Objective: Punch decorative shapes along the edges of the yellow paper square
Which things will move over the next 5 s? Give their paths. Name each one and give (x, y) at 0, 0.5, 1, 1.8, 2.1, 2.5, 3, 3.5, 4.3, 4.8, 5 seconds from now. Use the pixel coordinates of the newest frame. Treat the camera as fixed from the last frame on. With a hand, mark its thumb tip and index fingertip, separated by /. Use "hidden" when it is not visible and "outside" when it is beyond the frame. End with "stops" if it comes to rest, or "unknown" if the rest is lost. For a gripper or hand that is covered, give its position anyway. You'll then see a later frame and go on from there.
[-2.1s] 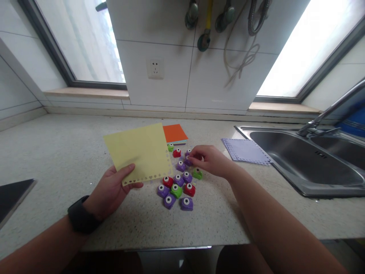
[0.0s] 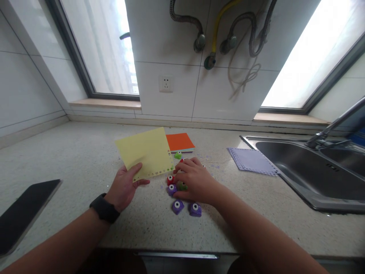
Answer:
yellow paper square: (146, 154) (154, 158) (158, 164) (160, 176) (160, 176) (159, 177) (160, 175) (159, 171) (160, 167) stops
purple craft punch: (172, 190) (185, 176) (203, 151) (207, 164) (206, 165) (204, 166) (199, 166) (193, 165) (187, 169) stops
left hand: (145, 165)/(143, 160) (149, 167)/(149, 163) (152, 172)/(152, 168) (149, 174)/(150, 171) (149, 173)/(150, 170) (148, 174)/(150, 171) (149, 175)/(149, 186) (151, 176)/(150, 188) (154, 173)/(153, 174) stops
right hand: (174, 195)/(172, 183) (183, 181)/(186, 175) (202, 155)/(208, 151) (205, 175)/(210, 159) (205, 177)/(208, 160) (203, 179)/(206, 161) (197, 178)/(198, 161) (191, 172)/(191, 161) (185, 168)/(186, 172) stops

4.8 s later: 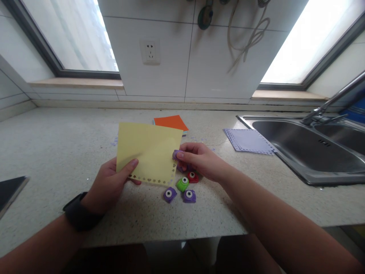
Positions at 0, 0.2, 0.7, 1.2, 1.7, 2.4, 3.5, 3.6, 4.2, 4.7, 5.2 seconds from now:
yellow paper square: (149, 152) (148, 152) (148, 152) (148, 152) (148, 152) (148, 152) (148, 152) (148, 153) (147, 152) (147, 151) (140, 145)
purple craft punch: (178, 155) (178, 156) (178, 156) (178, 157) (178, 157) (177, 159) (178, 160) (178, 160) (185, 148) (189, 142) hidden
left hand: (140, 160)/(140, 162) (139, 161)/(140, 162) (139, 161)/(139, 162) (139, 161)/(140, 162) (138, 161)/(139, 163) (140, 161)/(140, 163) (140, 162)/(141, 165) (140, 162)/(141, 164) (137, 162)/(139, 160) (136, 161)/(138, 159) (131, 154)/(134, 152)
right hand: (175, 154)/(178, 159) (175, 155)/(178, 160) (174, 155)/(178, 160) (174, 156)/(178, 162) (173, 156)/(178, 163) (173, 158)/(179, 162) (172, 159)/(182, 162) (172, 159)/(182, 162) (181, 145)/(186, 149) (188, 139)/(188, 141) (178, 165)/(176, 155)

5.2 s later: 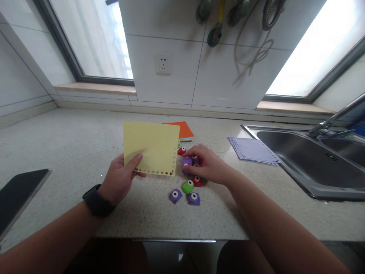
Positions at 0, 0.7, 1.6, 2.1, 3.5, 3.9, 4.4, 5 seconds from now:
yellow paper square: (151, 148) (150, 149) (138, 139) (141, 140) (155, 154) (157, 156) stops
purple craft punch: hidden hidden (192, 155) (192, 155) (198, 140) (210, 133) (206, 145) (205, 146)
purple craft punch: (186, 164) (178, 179) stops
left hand: (143, 156)/(145, 154) (144, 156)/(145, 154) (136, 152)/(134, 145) (138, 152)/(137, 146) (147, 160)/(148, 157) (149, 163)/(151, 158) (146, 160)/(146, 157) (145, 161)/(147, 158)
right hand: (184, 168)/(183, 159) (176, 180)/(177, 178) (195, 155)/(188, 149) (192, 157)/(185, 148) (197, 140)/(197, 141) (211, 139)/(212, 130) (202, 159)/(207, 140) (201, 160)/(205, 140)

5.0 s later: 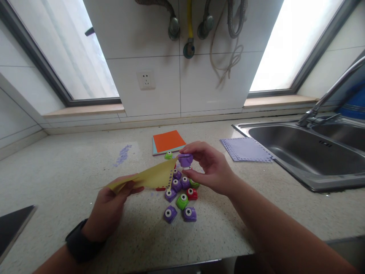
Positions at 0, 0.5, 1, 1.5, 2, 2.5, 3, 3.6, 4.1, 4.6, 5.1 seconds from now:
purple craft punch: (185, 160) (183, 161) (182, 163) (180, 165) (178, 168) (179, 165) (177, 167) (177, 171) stops
left hand: (133, 181)/(136, 176) (133, 182)/(136, 178) (135, 182)/(136, 181) (135, 182)/(136, 180) (137, 181)/(138, 183) (141, 182)/(141, 185) (142, 184)/(143, 185) (143, 185)/(144, 181) stops
right hand: (185, 174)/(185, 153) (181, 174)/(180, 155) (180, 175)/(179, 156) (177, 176)/(177, 160) (174, 171)/(174, 167) (177, 165)/(176, 165) (174, 166)/(176, 168) (174, 169)/(177, 173) (174, 171)/(178, 173) stops

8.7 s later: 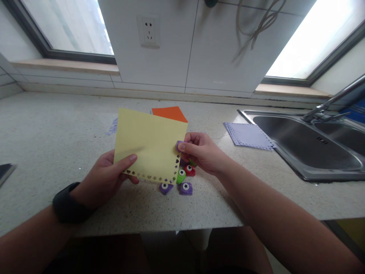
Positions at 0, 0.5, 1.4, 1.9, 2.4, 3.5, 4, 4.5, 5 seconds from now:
yellow paper square: (149, 145) (149, 146) (149, 145) (150, 146) (149, 145) (148, 144) (151, 149) (151, 132) (155, 125)
purple craft punch: (181, 145) (181, 146) (181, 145) (182, 147) (188, 137) hidden hidden hidden hidden
left hand: (141, 158)/(142, 153) (141, 159)/(141, 153) (141, 158)/(142, 153) (141, 159)/(142, 154) (140, 157)/(140, 153) (132, 149)/(135, 142) (132, 149)/(133, 138) (137, 151)/(143, 153) (139, 152)/(141, 158)
right hand: (176, 145)/(185, 148) (176, 146)/(185, 148) (176, 145)/(185, 148) (175, 147)/(186, 148) (185, 133)/(189, 138) (190, 138)/(190, 142) (181, 138)/(183, 141) stops

